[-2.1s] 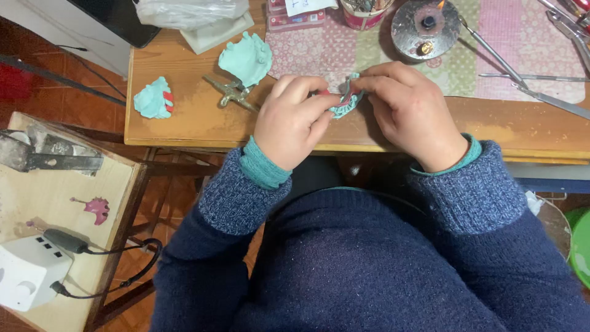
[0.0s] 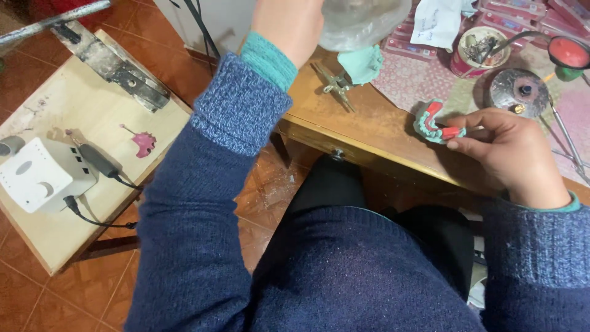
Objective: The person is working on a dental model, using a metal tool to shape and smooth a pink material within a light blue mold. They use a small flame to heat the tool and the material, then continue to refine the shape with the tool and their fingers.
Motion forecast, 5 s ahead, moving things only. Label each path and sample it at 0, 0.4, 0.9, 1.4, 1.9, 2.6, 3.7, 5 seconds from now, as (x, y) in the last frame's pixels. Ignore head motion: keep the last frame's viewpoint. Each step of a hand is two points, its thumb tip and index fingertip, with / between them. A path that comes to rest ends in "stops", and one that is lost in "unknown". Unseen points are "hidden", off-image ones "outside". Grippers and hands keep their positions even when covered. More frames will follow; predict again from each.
light blue horseshoe dental model with red wax rims: (435, 125) (357, 22) (354, 18) (350, 14) (345, 25) stops
light blue dental model with pink palate plate: (292, 69) (292, 69) (292, 69) (287, 53) (398, 123) (549, 156) (554, 128) (581, 88)
metal wax spatula: (566, 135) (566, 135) (566, 135) (566, 135) (566, 135) (566, 135) (589, 154) outside
clear plastic bag: (363, 20) (341, 28) (349, 11) (346, 16) stops
left hand: (313, 6)/(314, 1) (316, 24)/outside (326, 13)/(316, 28) (300, 62)/(278, 49) (358, 97)/(399, 94) (502, 180)/(520, 146) (511, 161)/(541, 86) (532, 119)/(584, 43)
right hand: (450, 144)/(451, 127) (369, 42)/(373, 24) unknown

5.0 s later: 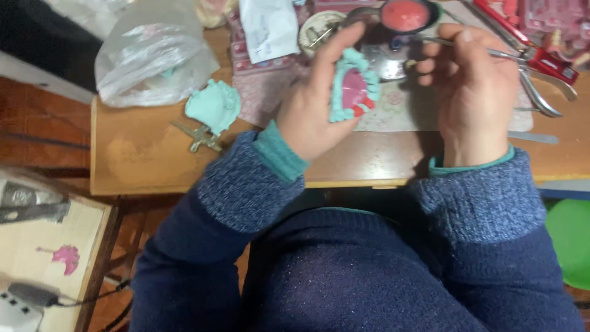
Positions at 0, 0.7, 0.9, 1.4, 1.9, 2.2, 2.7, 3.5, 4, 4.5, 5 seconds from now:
metal wax spatula: (470, 48) (461, 54) (461, 57) (461, 53) (468, 58) stops
left hand: (360, 106)/(347, 34) (371, 109)/(342, 46) (368, 109)/(348, 35) (368, 105)/(344, 46) (366, 101)/(346, 30) (359, 97)/(340, 34) (360, 100)/(345, 35) (359, 103)/(344, 42) stops
right hand: (466, 34)/(446, 33) (479, 59)/(462, 61) (478, 61)/(461, 63) (483, 62)/(460, 63) (487, 58)/(461, 62) (484, 50)/(459, 50) (480, 51)/(457, 52) stops

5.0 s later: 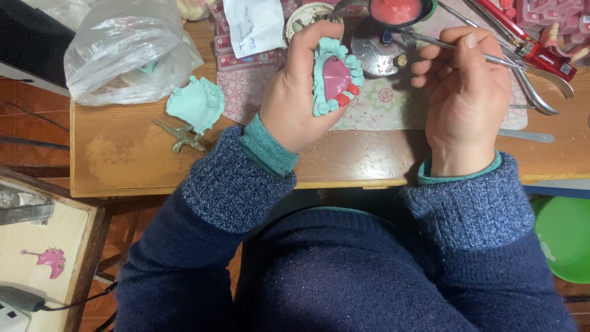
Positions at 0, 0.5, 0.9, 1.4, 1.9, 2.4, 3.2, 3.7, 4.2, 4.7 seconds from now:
metal wax spatula: (461, 50) (465, 54) (472, 42) (472, 43) (470, 43) (426, 101) (416, 106) (426, 107) (427, 110) (415, 110)
left hand: (346, 95)/(330, 32) (346, 97)/(330, 33) (345, 99)/(331, 34) (345, 97)/(329, 33) (346, 97)/(325, 38) (347, 99)/(323, 39) (344, 95)/(320, 34) (344, 97)/(318, 36) (345, 92)/(316, 29) (346, 86)/(317, 21)
right hand: (474, 41)/(450, 44) (475, 44)/(452, 49) (491, 37)/(467, 36) (491, 38)/(466, 38) (495, 43)/(468, 48) (434, 96)/(419, 97) (425, 100)/(414, 100) (436, 105)/(422, 106) (441, 105)/(429, 105) (420, 110)/(411, 105)

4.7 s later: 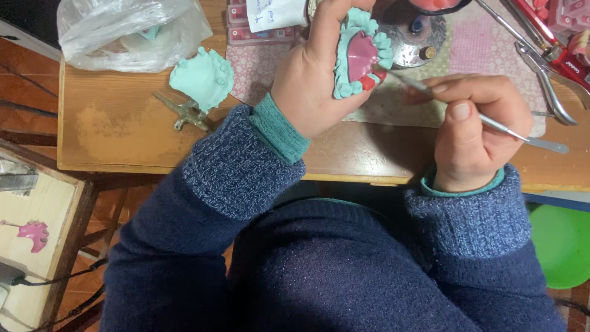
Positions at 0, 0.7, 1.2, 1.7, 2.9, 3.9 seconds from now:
light blue dental model with pink palate plate: (361, 54) (361, 50) (361, 41) (367, 58) (356, 48) (369, 59)
metal wax spatula: (454, 104) (535, 41) (522, 28) (527, 31) (537, 36) (501, 77)
left hand: (380, 71)/outside (379, 78)/(357, 4) (373, 81)/outside (380, 77)/(363, 11) (379, 81)/(346, 5) (382, 85)/(357, 13)
right hand: (463, 104)/(449, 98) (557, 53)/(533, 47) (551, 26)/(519, 34) (552, 39)/(520, 38) (562, 43)/(528, 41) (536, 71)/(498, 79)

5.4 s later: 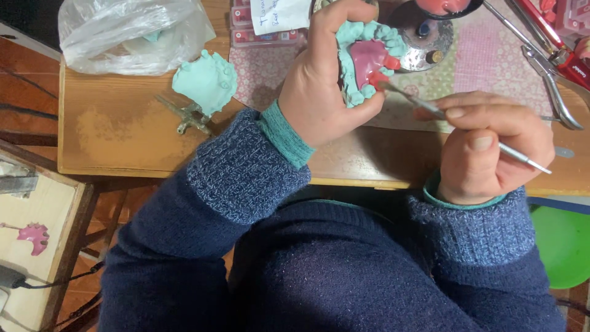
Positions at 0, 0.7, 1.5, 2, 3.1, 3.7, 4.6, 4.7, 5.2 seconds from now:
metal wax spatula: (466, 127) (521, 38) (456, 118) (458, 120) (457, 114) (444, 121) (525, 42) (524, 40) (474, 106)
right hand: (487, 131)/(468, 115) (548, 38)/(516, 43) (480, 122)/(454, 112) (473, 134)/(456, 115) (469, 132)/(454, 113) (461, 129)/(445, 111) (549, 39)/(518, 49) (546, 40)/(516, 49) (511, 111)/(484, 102)

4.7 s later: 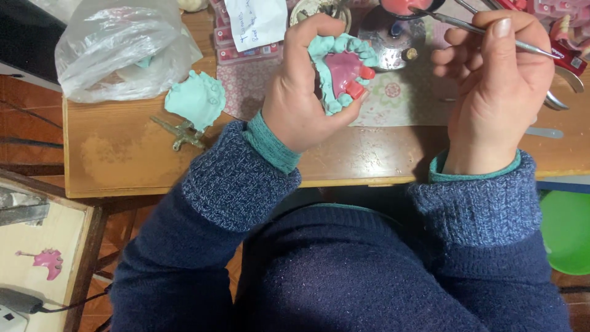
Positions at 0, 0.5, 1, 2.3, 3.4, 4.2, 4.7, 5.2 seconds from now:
light blue dental model with pink palate plate: (342, 72) (341, 72) (340, 70) (339, 68) (340, 68) (333, 63) (330, 57) (330, 62)
metal wax spatula: (487, 33) (437, 100) (422, 110) (426, 112) (410, 112) (503, 38) (493, 51) (491, 64)
left hand: (358, 92)/(326, 30) (356, 95)/(324, 31) (354, 95)/(323, 29) (357, 92)/(321, 29) (357, 91)/(323, 28) (354, 88)/(329, 21) (350, 86)/(323, 12) (344, 90)/(319, 16)
right hand: (506, 31)/(480, 42) (468, 103)/(448, 96) (436, 114)/(419, 107) (438, 122)/(423, 111) (424, 118)/(413, 101) (522, 42)/(508, 35) (500, 41)/(487, 50) (496, 78)/(489, 50)

